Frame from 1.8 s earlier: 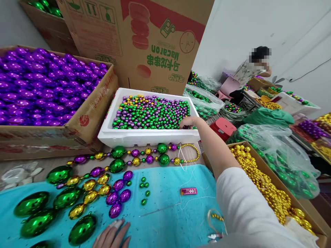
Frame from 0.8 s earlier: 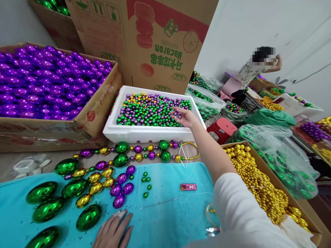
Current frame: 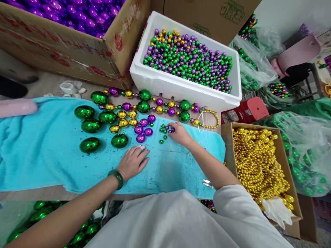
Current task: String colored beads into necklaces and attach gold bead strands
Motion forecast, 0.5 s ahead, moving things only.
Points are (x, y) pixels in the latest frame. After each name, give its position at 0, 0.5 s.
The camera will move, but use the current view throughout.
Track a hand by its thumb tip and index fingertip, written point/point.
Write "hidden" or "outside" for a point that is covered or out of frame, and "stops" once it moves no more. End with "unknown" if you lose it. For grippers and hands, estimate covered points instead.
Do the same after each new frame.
right hand: (169, 134)/(167, 124) (173, 124)/(169, 119)

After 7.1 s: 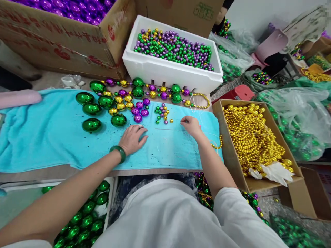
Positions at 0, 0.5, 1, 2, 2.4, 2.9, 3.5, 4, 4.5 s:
long beading needle with thread: (168, 130) (172, 129) (173, 128) (176, 124) (177, 123) (175, 127) (174, 126) stops
small green bead: (157, 122) (157, 122) (157, 122) (157, 122) (157, 118) (157, 111) (156, 113) (157, 113) (180, 132)
left hand: (147, 136)/(147, 131) (147, 136)/(147, 131) (158, 135)/(157, 134) (158, 126)/(158, 125) (160, 123)/(162, 121) (155, 110)/(158, 108) (156, 112)/(156, 108) (158, 112)/(155, 108) (146, 118)/(143, 113)
right hand: (182, 122)/(180, 122) (186, 130)/(183, 130) (185, 130)/(183, 131) (190, 134)/(188, 135) (190, 133)/(187, 135) (188, 135)/(186, 138) (187, 135)/(185, 138) (186, 135)/(184, 138) (184, 134)/(182, 137)

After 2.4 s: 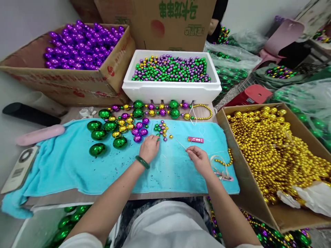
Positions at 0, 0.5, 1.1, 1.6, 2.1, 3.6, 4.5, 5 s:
long beading needle with thread: (175, 141) (172, 146) (171, 145) (169, 145) (170, 143) (166, 148) (174, 140) (177, 140)
medium purple bead: (138, 138) hidden hidden hidden (138, 137) (150, 140) (177, 141) (181, 143)
small green bead: (155, 137) (153, 132) (152, 133) (152, 133) (179, 150) (176, 153) (183, 147) (187, 149)
small gold bead: (171, 136) (171, 136) (171, 136) (171, 136) (171, 136) (171, 136) (171, 136) (164, 134)
left hand: (159, 142)/(161, 139) (150, 131)/(152, 128) (151, 133)/(151, 129) (151, 134)/(149, 129) (143, 139)/(141, 134) (149, 142)/(147, 131) (166, 137)/(169, 137) (164, 129)/(166, 128)
right hand: (187, 151)/(186, 153) (185, 155)/(184, 157) (183, 154)/(183, 157) (183, 154)/(182, 157) (182, 153)/(181, 155) (180, 155)/(179, 158) (185, 150)/(185, 152) (190, 151)/(190, 153)

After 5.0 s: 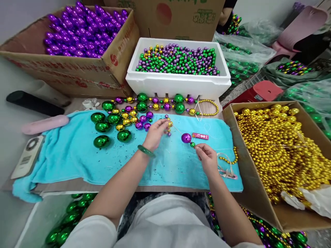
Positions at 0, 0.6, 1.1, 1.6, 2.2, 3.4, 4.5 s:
long beading needle with thread: (182, 136) (176, 137) (168, 138) (165, 143) (167, 145) stops
large green oval bead: (124, 136) (124, 136) (124, 136) (124, 136) (138, 137) (154, 143) (157, 143)
medium purple bead: (186, 138) (180, 141) (172, 141) (170, 147) (172, 147) (174, 148) (175, 148)
small green bead: (192, 145) (187, 147) (177, 147) (176, 152) (179, 153) stops
small gold bead: (168, 129) (158, 125) (166, 136) (164, 143) (165, 143) (167, 146) (169, 146)
left hand: (170, 124)/(171, 123) (157, 123)/(159, 123) (166, 134)/(168, 133) (133, 136)/(122, 129) (136, 139)/(139, 128) (157, 152)/(153, 133) (150, 140)/(155, 133)
right hand: (195, 147)/(195, 150) (191, 149)/(191, 152) (179, 149)/(181, 151) (177, 153)/(178, 154) (183, 154)/(184, 155) (184, 152)/(184, 152) (183, 152)/(183, 148)

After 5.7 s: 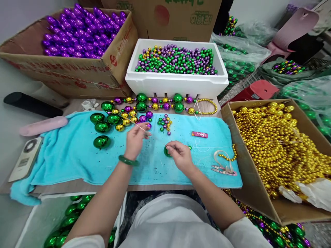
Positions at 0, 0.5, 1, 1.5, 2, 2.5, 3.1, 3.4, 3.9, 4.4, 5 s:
long beading needle with thread: (151, 136) (161, 136) (161, 136) (160, 136) (165, 134) (154, 138) (154, 138) (155, 138) stops
small purple bead: (169, 134) (169, 132) (143, 121) (142, 120) (171, 141) (165, 145) (166, 145) stops
medium gold oval bead: (119, 127) (119, 127) (119, 127) (119, 127) (118, 127) (127, 127) (128, 127) (129, 128) (129, 128) (127, 128) (130, 130)
left hand: (145, 125)/(149, 125) (171, 133)/(173, 132) (142, 121)/(144, 118) (142, 123)/(141, 116) (124, 129)/(121, 123) (129, 129)/(127, 122) (135, 131)/(130, 122) (136, 131)/(132, 121) (130, 129)/(129, 122) (125, 127)/(129, 121) (129, 130)/(132, 124)
right hand: (167, 148)/(164, 149) (174, 149)/(170, 148) (176, 148)/(175, 149) (174, 148)/(173, 149) (174, 144)/(174, 144) (170, 148)/(169, 149) (171, 148)/(169, 150) (172, 148)/(170, 150) stops

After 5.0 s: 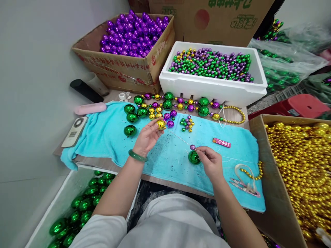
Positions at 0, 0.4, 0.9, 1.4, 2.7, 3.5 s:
long beading needle with thread: (180, 138) (181, 138) (188, 137) (186, 135) (186, 136) (184, 137)
medium gold oval bead: (161, 125) (177, 134) (190, 139) (190, 138) (190, 139) (186, 139)
small green bead: (184, 130) (184, 130) (176, 125) (167, 119) (184, 134) (180, 133)
left hand: (159, 125)/(162, 119) (172, 133)/(176, 125) (184, 131)/(187, 129) (166, 118)/(169, 116) (166, 119)/(167, 119) (171, 123)/(166, 120)

